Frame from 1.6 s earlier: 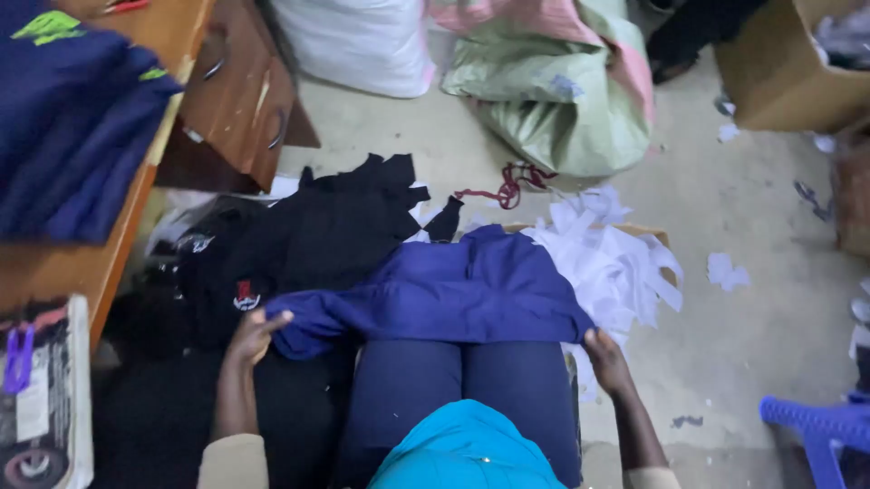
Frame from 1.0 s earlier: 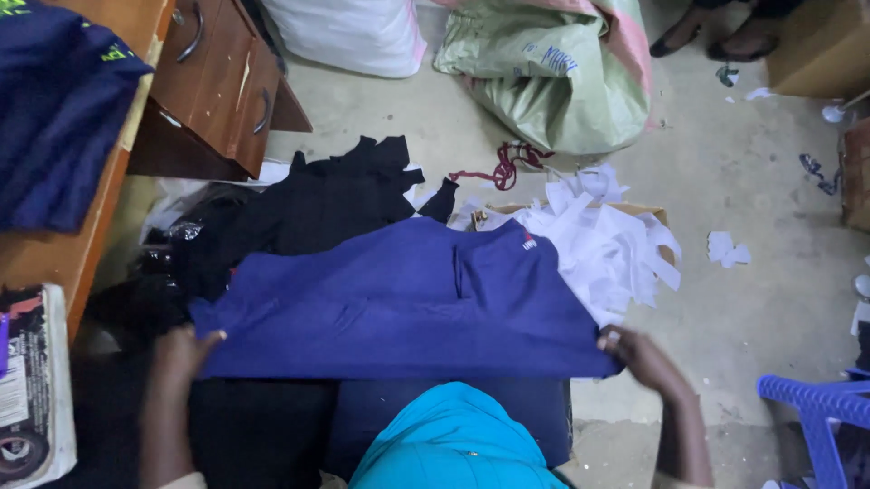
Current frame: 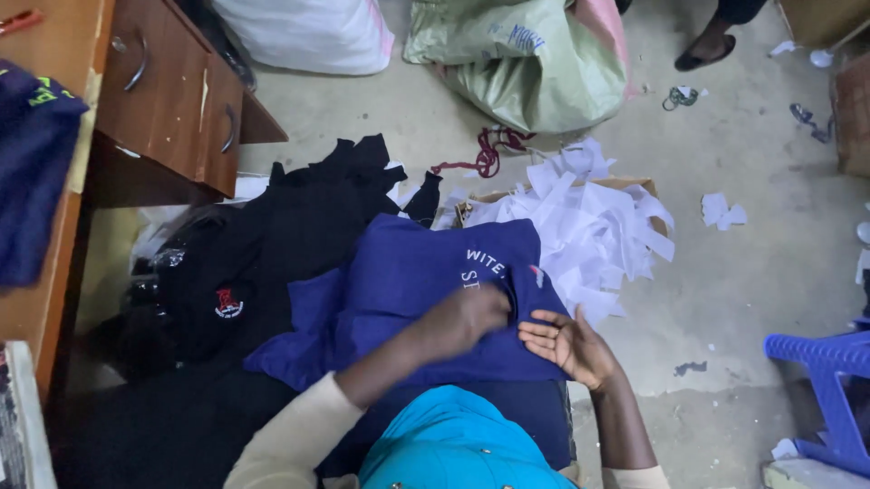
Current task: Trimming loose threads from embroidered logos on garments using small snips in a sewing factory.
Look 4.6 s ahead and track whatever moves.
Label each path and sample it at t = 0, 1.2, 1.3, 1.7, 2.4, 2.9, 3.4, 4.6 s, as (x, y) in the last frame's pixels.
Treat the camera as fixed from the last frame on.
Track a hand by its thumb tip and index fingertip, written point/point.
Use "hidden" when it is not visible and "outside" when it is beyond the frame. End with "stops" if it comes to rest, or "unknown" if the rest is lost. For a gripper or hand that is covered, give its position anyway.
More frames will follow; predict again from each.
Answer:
navy blue polo shirt: (428, 299) (446, 309) (446, 318) (453, 303) (465, 329) (466, 317) (461, 324) (452, 315)
left hand: (508, 320)/(517, 315) (375, 244)/(374, 250) (365, 257)/(362, 251) (328, 281)/(332, 274) (372, 286)/(378, 275) (477, 271)/(466, 265) (486, 277)/(477, 274) (376, 353)/(371, 330)
right hand: (583, 302)/(534, 313) (525, 226)/(522, 227) (533, 217)/(533, 210) (613, 244)/(595, 221) (551, 290)/(559, 292) (555, 297)/(556, 295) (506, 290)/(512, 260) (386, 338)/(389, 301)

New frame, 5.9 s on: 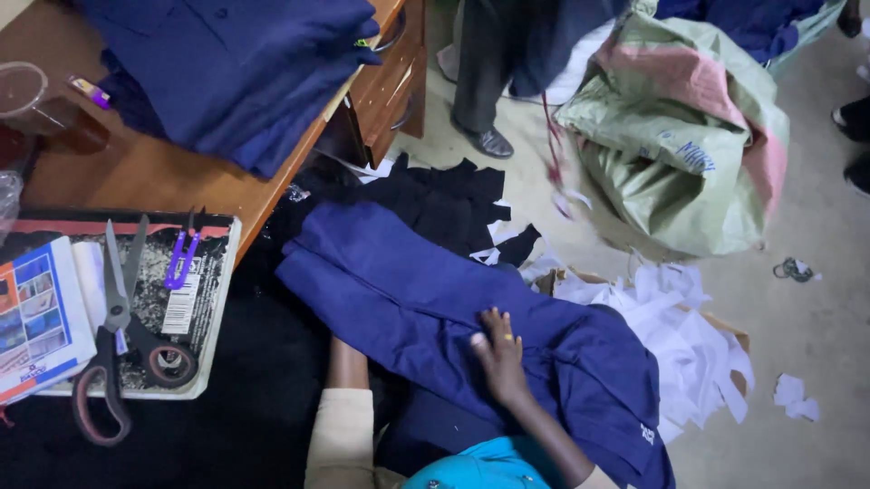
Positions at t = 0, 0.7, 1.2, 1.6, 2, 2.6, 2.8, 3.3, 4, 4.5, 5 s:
navy blue polo shirt: (476, 333) (538, 377) (531, 374) (556, 378) (574, 383) (566, 377) (583, 386) (480, 316) (206, 35) stops
black sweater with red and white logo: (408, 204) (408, 204) (408, 204) (408, 204) (408, 204) (408, 204) (408, 204) (408, 204) (408, 204) (404, 235) (395, 237)
left hand: (494, 359)/(496, 310) (500, 438)/(526, 425) (413, 322)/(424, 321) (479, 336)/(486, 282) (642, 378)/(603, 324) (618, 463)/(646, 424) (606, 408)/(616, 358) (418, 265)/(425, 235) (163, 104)/(130, 102) (343, 274)/(347, 280) (364, 261)/(360, 263)
right hand: (475, 341)/(486, 313) (528, 367)/(556, 336) (472, 370)/(495, 335) (497, 374)/(511, 332) (507, 446)/(495, 441) (647, 434)/(642, 421) (679, 433)/(677, 412) (573, 353)/(550, 312) (409, 56)/(403, 51) (583, 351)/(580, 349) (510, 358)/(503, 353)

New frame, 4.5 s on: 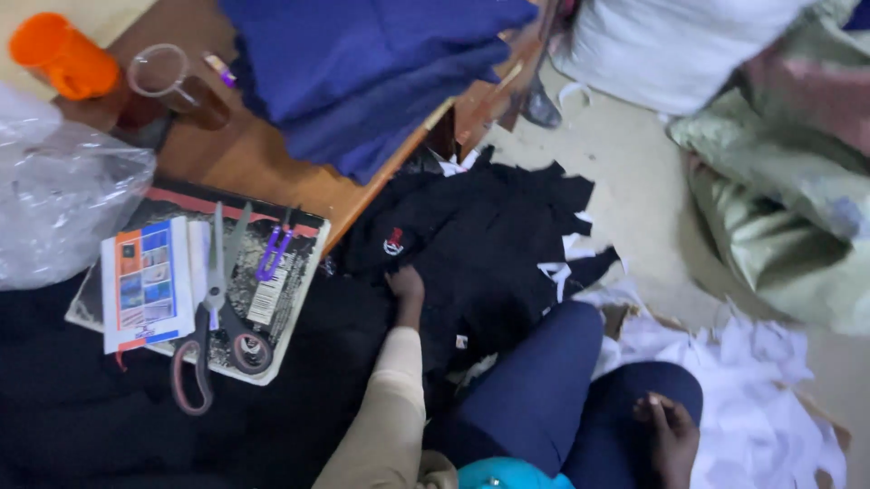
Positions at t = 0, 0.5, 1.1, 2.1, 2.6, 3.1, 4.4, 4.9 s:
black sweater with red and white logo: (469, 238) (463, 244) (552, 307) (628, 464) outside (635, 483) (561, 434) (586, 477)
purple thread snips: (275, 249) (275, 249) (275, 249) (275, 249) (275, 249) (275, 249) (275, 249) (332, 273)
left hand: (405, 270)/(407, 276) (428, 262)/(423, 263) (557, 344)/(574, 326) (554, 433)/(532, 433) outside (634, 476)/(636, 440) (412, 302)/(413, 296) (331, 305)/(337, 290)
right hand: (653, 404)/(648, 400) (573, 399)/(564, 390) (513, 395)/(535, 351) outside outside outside/(697, 478) outside outside

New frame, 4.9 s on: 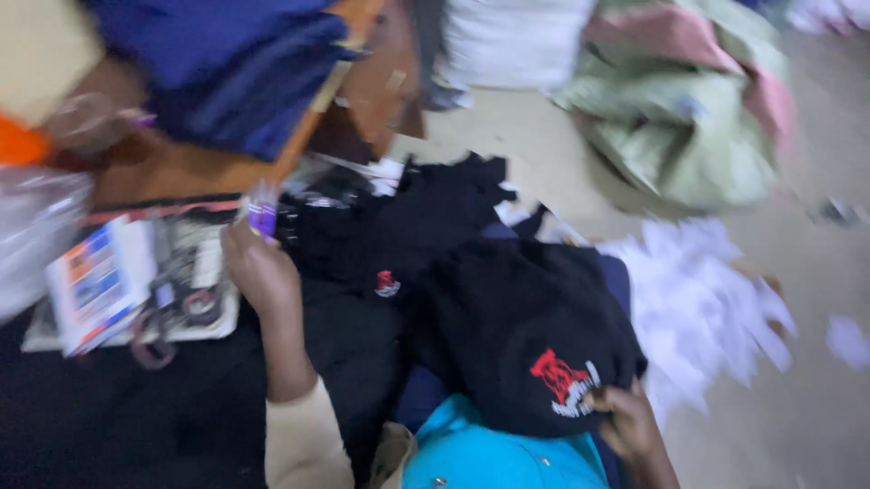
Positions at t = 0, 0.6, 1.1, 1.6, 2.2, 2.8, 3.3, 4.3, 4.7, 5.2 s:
purple thread snips: (261, 215) (543, 385) (542, 379) (543, 380) (545, 377) (541, 367) (543, 385) (544, 386) (542, 381) (542, 375)
left hand: (269, 242)/(270, 228) (538, 393)/(544, 364) (538, 389)/(543, 359) (538, 392)/(545, 362) (535, 385)/(546, 361) (532, 378)/(541, 356) (533, 395)/(541, 370) (537, 395)/(545, 368) (531, 392)/(542, 367) (531, 386)/(539, 365)
right hand: (593, 400)/(584, 357) (602, 380)/(588, 355) (598, 383)/(583, 365) (601, 383)/(584, 376) (601, 385)/(583, 375) (600, 396)/(594, 391) (601, 383)/(592, 377) (595, 381)/(585, 375) (595, 385)/(583, 382) (593, 391)/(582, 387)

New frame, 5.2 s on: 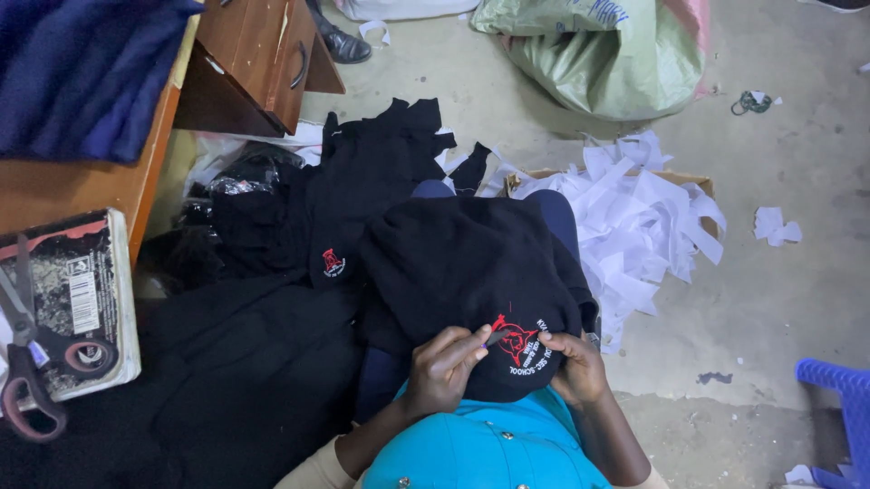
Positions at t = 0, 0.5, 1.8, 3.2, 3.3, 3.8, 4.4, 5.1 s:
purple thread snips: (491, 340) (487, 340) (491, 322) (500, 319) (495, 325) (488, 343) (492, 345) (490, 335)
left hand: (483, 351)/(487, 330) (483, 353)/(497, 330) (488, 328)/(515, 320) (502, 327)/(516, 320) (499, 338)/(515, 320) (495, 361)/(508, 335) (500, 361)/(514, 341) (494, 345)/(508, 325)
right hand: (549, 341)/(538, 339) (542, 341)/(539, 308) (543, 345)/(540, 316) (536, 335)/(534, 313) (536, 332)/(531, 311) (541, 318)/(527, 308) (540, 319)/(525, 303) (530, 322)/(522, 308)

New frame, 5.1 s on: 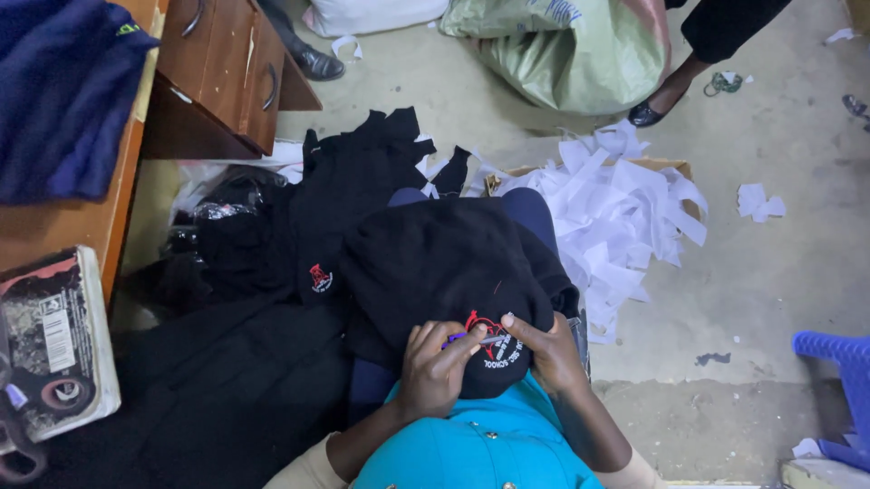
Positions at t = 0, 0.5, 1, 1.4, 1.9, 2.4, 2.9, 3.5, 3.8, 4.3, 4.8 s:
black sweater with red and white logo: (455, 285) (452, 289) (452, 288) (465, 285) (460, 306) (454, 293) (458, 303) (454, 287) (458, 285) (454, 282) (456, 289)
purple thread snips: (469, 340) (454, 343) (463, 336) (469, 340) (457, 356) (478, 355) (464, 357) (467, 343) stops
left hand: (475, 349)/(485, 328) (466, 355)/(480, 332) (472, 354)/(484, 331) (475, 355)/(484, 335) (457, 363)/(473, 342) (480, 365)/(485, 341) (482, 368)/(488, 342) (480, 360)/(485, 334) (481, 358)/(485, 333) (478, 349)/(484, 330) (481, 348)/(483, 329)
right hand: (509, 323)/(501, 310) (508, 319)/(503, 300) (513, 316)/(504, 313) (527, 314)/(516, 298) (520, 331)/(507, 319) (523, 337)/(508, 318) (518, 339)/(511, 321) (515, 326)/(506, 320) (515, 325)/(505, 315) stops

